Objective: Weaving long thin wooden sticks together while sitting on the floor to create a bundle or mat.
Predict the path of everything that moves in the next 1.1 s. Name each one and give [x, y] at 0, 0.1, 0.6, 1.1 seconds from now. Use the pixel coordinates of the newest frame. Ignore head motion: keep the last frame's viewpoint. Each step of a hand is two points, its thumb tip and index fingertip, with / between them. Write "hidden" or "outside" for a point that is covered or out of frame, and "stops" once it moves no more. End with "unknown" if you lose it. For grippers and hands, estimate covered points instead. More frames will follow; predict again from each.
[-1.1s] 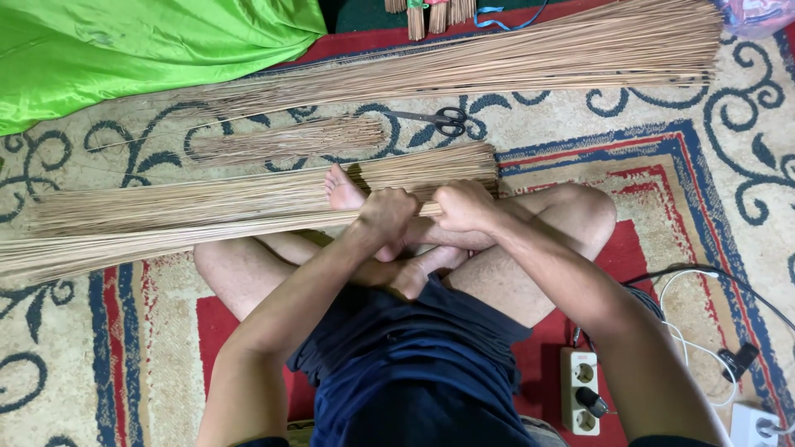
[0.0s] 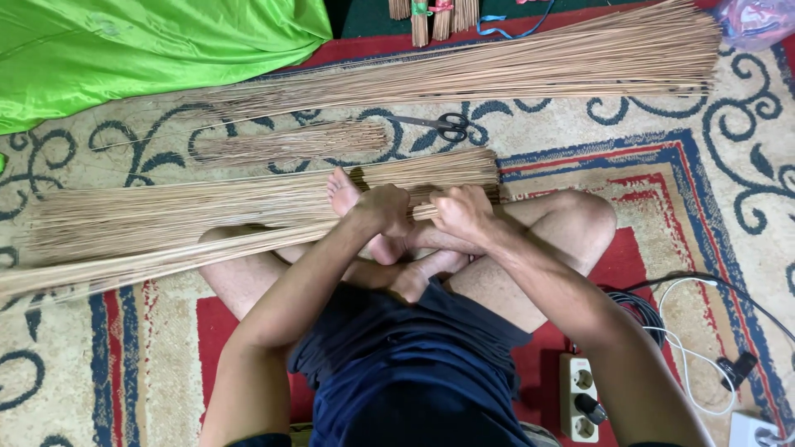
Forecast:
left hand: [409, 229]/[398, 217] [405, 227]/[403, 239] [394, 231]/[390, 228] [412, 239]/[402, 240]
right hand: [432, 215]/[443, 211] [439, 214]/[444, 205] [526, 137]/[483, 138] [467, 165]/[421, 179]

